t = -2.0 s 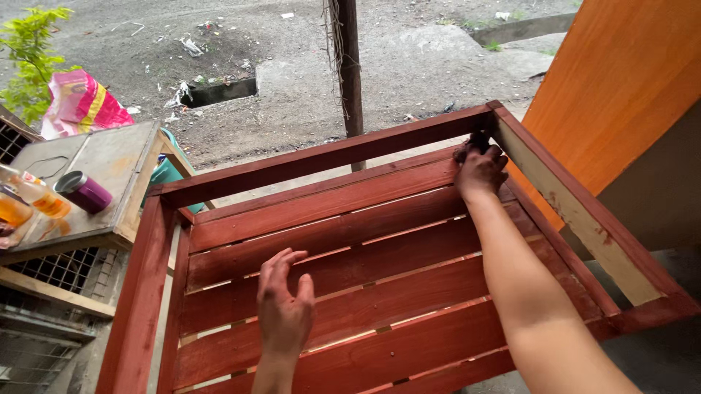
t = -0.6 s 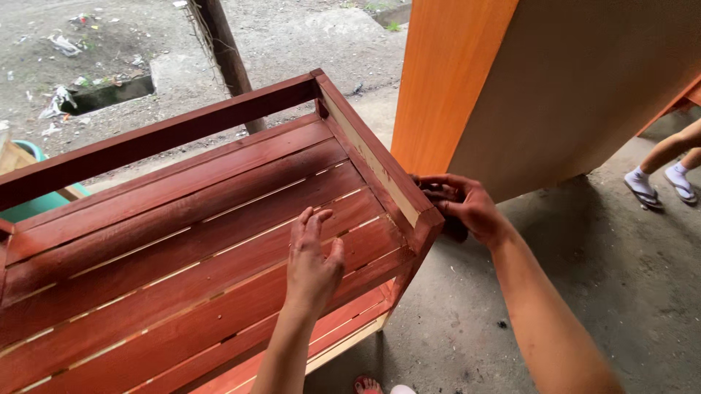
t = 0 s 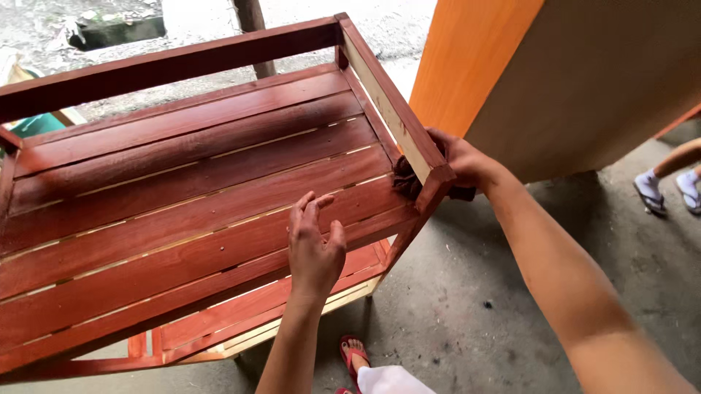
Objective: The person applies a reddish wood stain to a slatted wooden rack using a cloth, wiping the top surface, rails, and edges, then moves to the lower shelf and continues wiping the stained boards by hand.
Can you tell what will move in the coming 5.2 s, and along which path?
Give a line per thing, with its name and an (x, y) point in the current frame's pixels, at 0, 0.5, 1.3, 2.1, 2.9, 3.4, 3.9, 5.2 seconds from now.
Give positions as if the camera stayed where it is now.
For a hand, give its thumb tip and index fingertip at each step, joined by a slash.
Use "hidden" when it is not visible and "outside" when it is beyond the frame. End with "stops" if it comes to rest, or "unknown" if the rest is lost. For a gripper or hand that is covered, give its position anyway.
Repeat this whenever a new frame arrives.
dark stained cloth: (410, 177) (379, 134) (340, 79) (375, 136) (491, 159) (335, 145) (381, 168) (402, 180)
left hand: (334, 223)/(328, 199) (338, 192)/(332, 169) (320, 162)/(314, 143) (329, 186)/(328, 162) (350, 196)/(356, 171) (328, 148)/(334, 135) (398, 188)/(374, 146) (409, 190)/(400, 154)
right hand: (424, 183)/(411, 133) (388, 130)/(389, 99) (341, 64)/(359, 60) (376, 136)/(382, 124) (473, 149)/(491, 138) (355, 182)/(352, 135) (433, 100)/(430, 87) (445, 117)/(448, 102)

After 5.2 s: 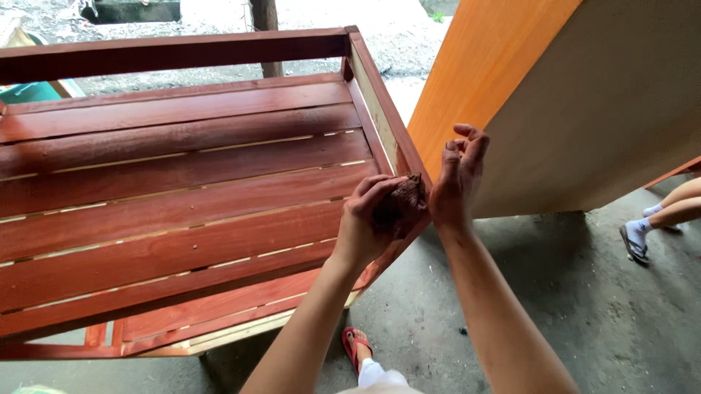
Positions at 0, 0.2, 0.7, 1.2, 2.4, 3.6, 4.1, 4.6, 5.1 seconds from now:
dark stained cloth: (402, 201) (400, 196) (368, 112) (415, 192) (382, 169) (363, 129) (336, 77) (361, 127) (340, 69)
left hand: (408, 213)/(403, 175) (408, 209)/(396, 171) (375, 128)/(361, 96) (418, 206)/(406, 175) (391, 170)/(377, 143) (373, 144)/(360, 109) (337, 85)/(324, 54) (365, 127)/(361, 99) (341, 74)/(330, 54)
right hand: (452, 145)/(457, 130) (461, 134)/(464, 120) (463, 133)/(459, 125) (475, 140)/(471, 130) (437, 149)/(441, 139) (440, 150)/(422, 149) (431, 165)/(416, 161) (429, 161)/(417, 155) (426, 129)/(419, 124)

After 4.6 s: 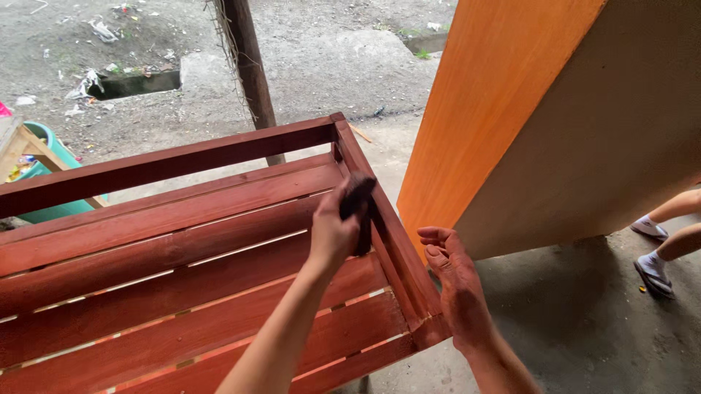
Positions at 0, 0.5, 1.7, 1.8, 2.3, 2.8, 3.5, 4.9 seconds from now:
dark stained cloth: (357, 202) (331, 138) (327, 177) (324, 167) (286, 106) (304, 129) (353, 162) (334, 168)
left hand: (361, 203)/(354, 175) (332, 144)/(319, 126) (320, 152)/(311, 144) (318, 142)/(311, 142) (275, 87)/(274, 88) (293, 116)/(285, 108) (329, 165)/(324, 140) (299, 170)/(293, 138)
right hand: (432, 243)/(418, 233) (424, 204)/(417, 195) (401, 164)/(398, 155) (396, 162)/(394, 154) (390, 126)/(389, 114) (296, 141)/(304, 102) (340, 157)/(362, 148) (354, 136)/(363, 136)

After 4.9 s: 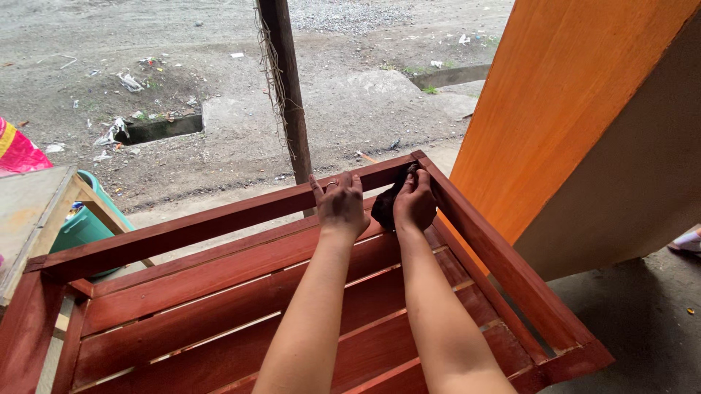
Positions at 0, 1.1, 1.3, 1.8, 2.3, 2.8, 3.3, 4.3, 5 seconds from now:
dark stained cloth: (390, 202) (395, 216) (392, 218) (400, 167) (437, 162) (477, 196) (603, 323) (670, 326) (613, 330)
left hand: (359, 206)/(352, 177) (363, 205)/(357, 190) (359, 207)/(355, 187) (359, 209)/(357, 177) (357, 205)/(356, 168) (370, 218)/(361, 172) (408, 257)/(415, 214) (422, 288)/(442, 242) (461, 309)/(478, 259)
right hand: (410, 172)/(418, 172) (411, 189)/(418, 181) (405, 195)/(411, 195) (402, 186)/(407, 151) (404, 182)/(411, 180) (448, 219)/(445, 211) (572, 358)/(562, 347) (592, 356)/(590, 347) (548, 355)/(549, 345)

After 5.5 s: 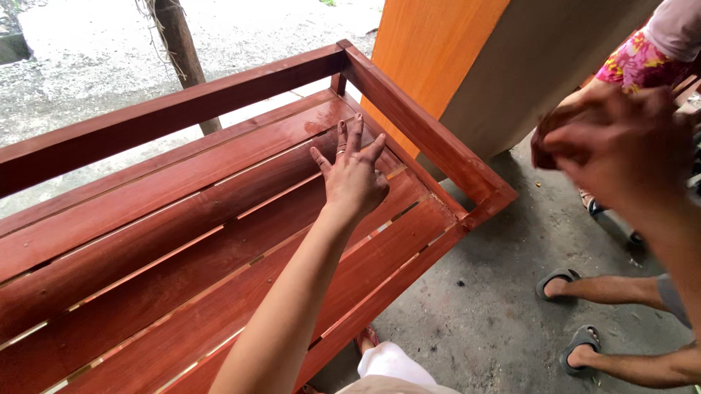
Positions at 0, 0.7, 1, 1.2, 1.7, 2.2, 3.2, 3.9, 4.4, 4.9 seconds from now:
dark stained cloth: (559, 134) (417, 133) (344, 75) (329, 60) (295, 49) (61, 109) (83, 110) (304, 53) (301, 73) (118, 121)
left hand: (373, 180)/(383, 137) (350, 170)/(358, 131) (309, 167)/(308, 127) (283, 165)/(280, 129) (248, 156)/(240, 117) (47, 220)/outside (55, 227)/outside (187, 166)/(163, 123) (157, 184)/(124, 144) (4, 259)/outside
right hand: (557, 159)/(552, 144) (418, 150)/(414, 115) (350, 79)/(352, 59) (331, 53)/(337, 39) (296, 45)/(303, 33) (42, 112)/(46, 94) (79, 117)/(61, 100) (296, 60)/(309, 49) (291, 85)/(305, 64) (91, 147)/(118, 107)

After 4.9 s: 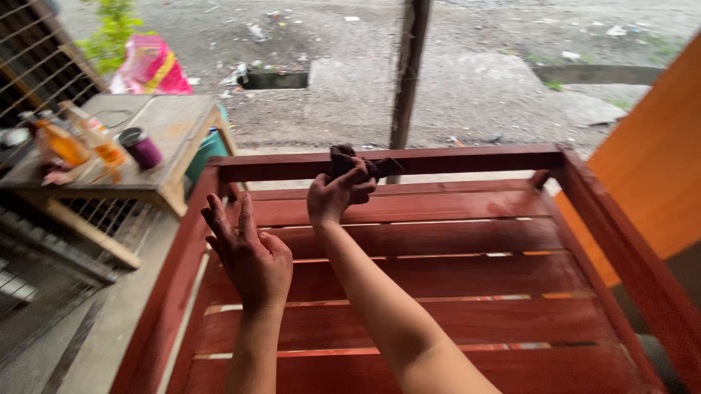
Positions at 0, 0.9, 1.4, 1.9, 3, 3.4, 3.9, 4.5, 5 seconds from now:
dark stained cloth: (353, 166) (267, 194) (383, 194) (536, 204) (309, 220) (499, 216) (525, 207) (329, 239) (288, 238)
left hand: (261, 237)/(245, 194) (206, 258)/(180, 216) (286, 244)/(275, 205) (363, 235)/(361, 197) (257, 273)/(251, 229) (318, 273)/(315, 235) (293, 299)/(287, 259) (227, 320)/(223, 271) (255, 312)/(255, 266)
right hand: (329, 178)/(358, 158) (241, 231)/(238, 196) (364, 199)/(372, 188) (521, 211)/(521, 200) (306, 246)/(291, 234) (498, 235)/(485, 218) (513, 225)/(514, 200) (291, 268)/(297, 228) (269, 284)/(261, 245)

